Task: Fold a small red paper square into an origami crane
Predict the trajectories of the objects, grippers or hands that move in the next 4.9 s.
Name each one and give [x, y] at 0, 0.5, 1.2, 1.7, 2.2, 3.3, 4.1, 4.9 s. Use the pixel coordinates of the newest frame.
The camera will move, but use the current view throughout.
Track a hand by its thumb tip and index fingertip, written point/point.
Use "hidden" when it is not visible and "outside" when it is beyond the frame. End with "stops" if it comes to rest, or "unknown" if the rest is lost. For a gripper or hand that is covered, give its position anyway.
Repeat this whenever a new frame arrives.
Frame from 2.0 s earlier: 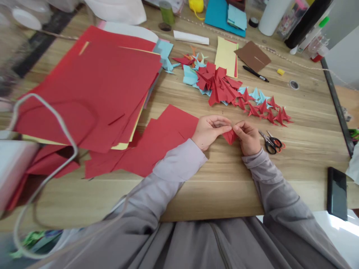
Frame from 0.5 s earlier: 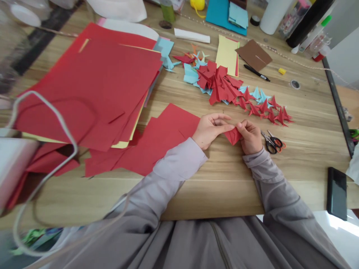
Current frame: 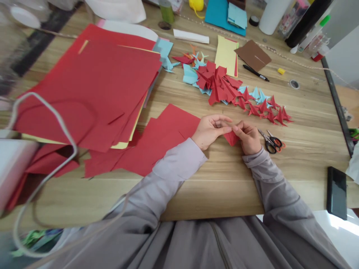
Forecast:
small folded red paper: [231, 138] [233, 133] [230, 129] [228, 132] [230, 130] [229, 120] [230, 127] [234, 123]
left hand: [235, 129]/[232, 122] [234, 127]/[232, 118] [231, 121]/[229, 119] [232, 122]/[229, 120] [231, 119]/[228, 118] [230, 123]/[228, 122] [231, 124]/[229, 114] [236, 128]/[231, 126]
right hand: [233, 126]/[237, 134] [239, 120]/[240, 132] [230, 130]/[234, 128] [234, 125]/[234, 132] [236, 123]/[235, 130] [237, 123]/[239, 120] [232, 126]/[235, 118] [236, 123]/[241, 120]

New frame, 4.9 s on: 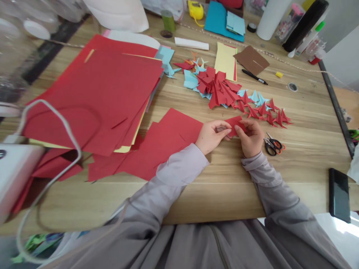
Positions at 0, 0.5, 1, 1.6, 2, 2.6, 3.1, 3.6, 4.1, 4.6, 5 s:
left hand: [236, 131]/[231, 129] [230, 128]/[228, 122] [227, 125]/[228, 121] [227, 129]/[230, 125] [228, 130]/[231, 127] [230, 131]/[228, 124] [236, 131]/[231, 139] [232, 130]/[232, 135] stops
right hand: [235, 125]/[240, 123] [243, 126]/[239, 120] [232, 130]/[233, 126] [235, 125]/[237, 128] [236, 124]/[239, 127] [238, 123]/[242, 128] [237, 124]/[242, 128] [240, 122]/[244, 127] [241, 122]/[245, 127] [241, 125]/[240, 126] [237, 126]/[240, 125]

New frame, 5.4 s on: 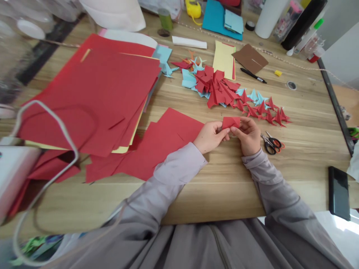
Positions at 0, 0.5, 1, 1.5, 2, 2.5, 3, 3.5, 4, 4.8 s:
small folded red paper: [231, 123] [232, 124] [232, 125] [233, 124] [234, 123] [235, 124] [238, 121] [234, 124] [234, 124] [236, 122]
right hand: [231, 129]/[239, 120] [232, 127]/[238, 129] [231, 128]/[236, 128] [232, 126]/[237, 128] [234, 126]/[237, 127] [232, 127]/[234, 127] [235, 124]/[240, 127] [232, 127]/[236, 129] [238, 122]/[238, 129] [241, 119]/[242, 126]

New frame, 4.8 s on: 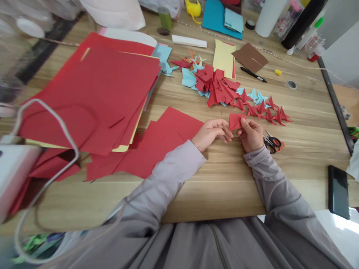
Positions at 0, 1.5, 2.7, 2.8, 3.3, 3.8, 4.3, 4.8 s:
small folded red paper: [236, 121] [228, 123] [227, 123] [227, 123] [230, 123] [231, 123] [232, 121] [235, 126]
left hand: [226, 134]/[230, 130] [234, 128]/[231, 131] [234, 129]/[229, 124] [235, 129]/[229, 123] [235, 131]/[232, 124] [232, 132]/[232, 122] [233, 128]/[227, 127] [232, 132]/[229, 131]
right hand: [241, 118]/[241, 125] [234, 124]/[234, 131] [230, 125]/[232, 132] [229, 126]/[232, 132] [236, 123]/[235, 131] [239, 120]/[240, 130] [239, 119]/[238, 130] [245, 115]/[237, 125]

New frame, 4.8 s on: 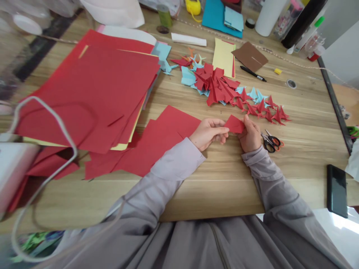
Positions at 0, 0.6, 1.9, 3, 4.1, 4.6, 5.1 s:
small folded red paper: [234, 125] [230, 126] [225, 128] stops
left hand: [231, 131]/[228, 130] [230, 122]/[224, 122] [223, 118]/[224, 117] [228, 117]/[226, 121] [229, 120]/[228, 125] [228, 118]/[227, 125] [231, 123]/[226, 126]
right hand: [244, 114]/[237, 124] [225, 130]/[230, 127] [230, 129]/[229, 125] [229, 129]/[226, 130] [228, 127]/[228, 130] stops

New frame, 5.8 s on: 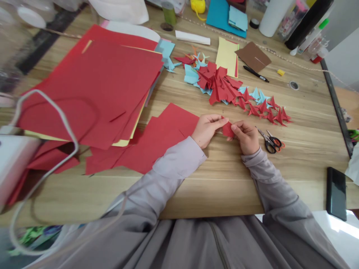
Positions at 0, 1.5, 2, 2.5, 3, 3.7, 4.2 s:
small folded red paper: [228, 130] [232, 128] [232, 132] [234, 133] [237, 132] [238, 130] [241, 130]
left hand: [233, 119]/[229, 126] [232, 122]/[228, 119] [234, 127]/[227, 125] stops
right hand: [231, 126]/[231, 130] [237, 124]/[236, 124] [232, 126]/[233, 129] [236, 125]/[236, 130] [240, 122]/[240, 130] [235, 124]/[235, 129] [235, 124]/[237, 131]

